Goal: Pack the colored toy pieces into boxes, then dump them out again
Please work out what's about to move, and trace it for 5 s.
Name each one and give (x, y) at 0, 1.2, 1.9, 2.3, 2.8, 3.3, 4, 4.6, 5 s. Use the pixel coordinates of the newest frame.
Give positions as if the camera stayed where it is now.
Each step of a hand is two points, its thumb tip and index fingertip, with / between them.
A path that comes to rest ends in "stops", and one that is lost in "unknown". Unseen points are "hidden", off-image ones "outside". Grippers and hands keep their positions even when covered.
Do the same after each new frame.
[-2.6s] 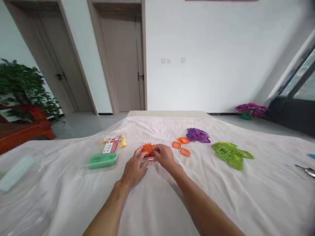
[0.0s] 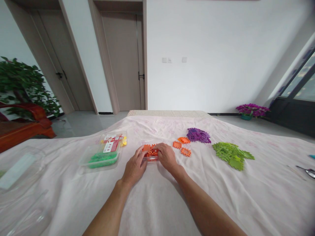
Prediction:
clear plastic box of orange pieces: (152, 153) (152, 153) (153, 156) (155, 159) (156, 160) (159, 158) (160, 157) (159, 156) (157, 153)
left hand: (144, 161)/(149, 152) (146, 160)/(149, 157) (150, 162)/(151, 161) (156, 166)/(158, 165) (157, 167)/(159, 164) (155, 166)/(158, 164) (153, 164)/(157, 162) (152, 163)/(155, 161) (147, 160)/(151, 158)
right hand: (160, 151)/(153, 150) (157, 149)/(154, 144) (157, 150)/(155, 145) (155, 154)/(156, 155) (155, 154)/(158, 156) (162, 146)/(158, 149) (172, 154)/(165, 154) (176, 144)/(172, 141) (181, 148)/(179, 145)

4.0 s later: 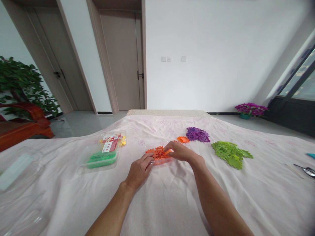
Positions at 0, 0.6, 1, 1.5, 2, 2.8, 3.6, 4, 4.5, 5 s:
orange toothed toy piece: hidden hidden hidden (182, 151) (183, 149) (169, 142) (159, 146) (153, 147) (151, 147) (150, 148)
left hand: (152, 163)/(156, 161) (151, 162)/(155, 160) (146, 159)/(150, 158) stops
right hand: (172, 154)/(164, 153) (176, 143)/(171, 140) (181, 147)/(178, 144) (187, 147)/(184, 143) (182, 153)/(183, 153) (172, 140)/(172, 138) (163, 148)/(158, 142) (158, 150)/(154, 152) (156, 150)/(151, 149) (156, 151)/(152, 146)

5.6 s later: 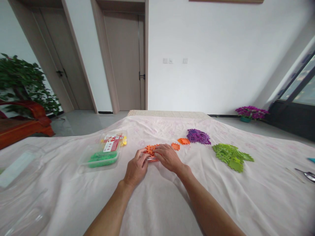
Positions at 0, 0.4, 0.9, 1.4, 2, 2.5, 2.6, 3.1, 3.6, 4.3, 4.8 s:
orange toothed toy piece: (176, 147) (176, 147) (176, 147) (176, 147) (176, 147) (176, 147) (176, 147) (175, 146) (174, 146) (174, 143) (172, 141)
right hand: (155, 153)/(153, 154) (155, 155)/(152, 155) (155, 153)/(153, 153) (156, 154)/(153, 153) (156, 155)/(152, 155) (156, 153)/(153, 151) (160, 149)/(156, 147) (175, 150)/(175, 145) (173, 149)/(171, 146) (178, 143)/(177, 139) (176, 140)/(175, 137)

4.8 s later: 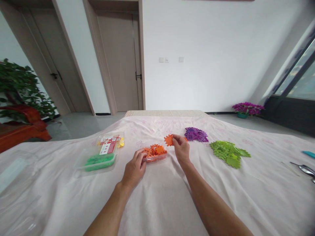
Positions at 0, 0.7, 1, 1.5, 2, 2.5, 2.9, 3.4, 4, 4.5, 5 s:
orange toothed toy piece: (169, 140) (157, 146) stops
orange toothed toy piece: (181, 140) (181, 140) (181, 140) (181, 140) (181, 139) (179, 141) (174, 147) (171, 145) (173, 148) (172, 145) (171, 141)
right hand: (173, 139)/(172, 136) (159, 149)/(154, 149) (160, 148)/(156, 150) (173, 145)/(173, 140) (176, 147)/(176, 144) (177, 147)/(175, 147) (174, 148)/(173, 147) (173, 143)/(171, 141) (177, 142)/(174, 141) (178, 143)/(177, 139) (176, 142)/(176, 139)

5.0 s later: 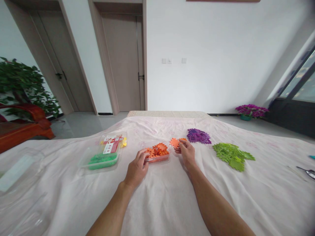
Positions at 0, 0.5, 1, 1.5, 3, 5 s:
orange toothed toy piece: (174, 142) (169, 145) (167, 148) (167, 148) (167, 149) hidden
right hand: (179, 143)/(179, 140) (174, 145)/(173, 143) (173, 146)/(172, 145) stops

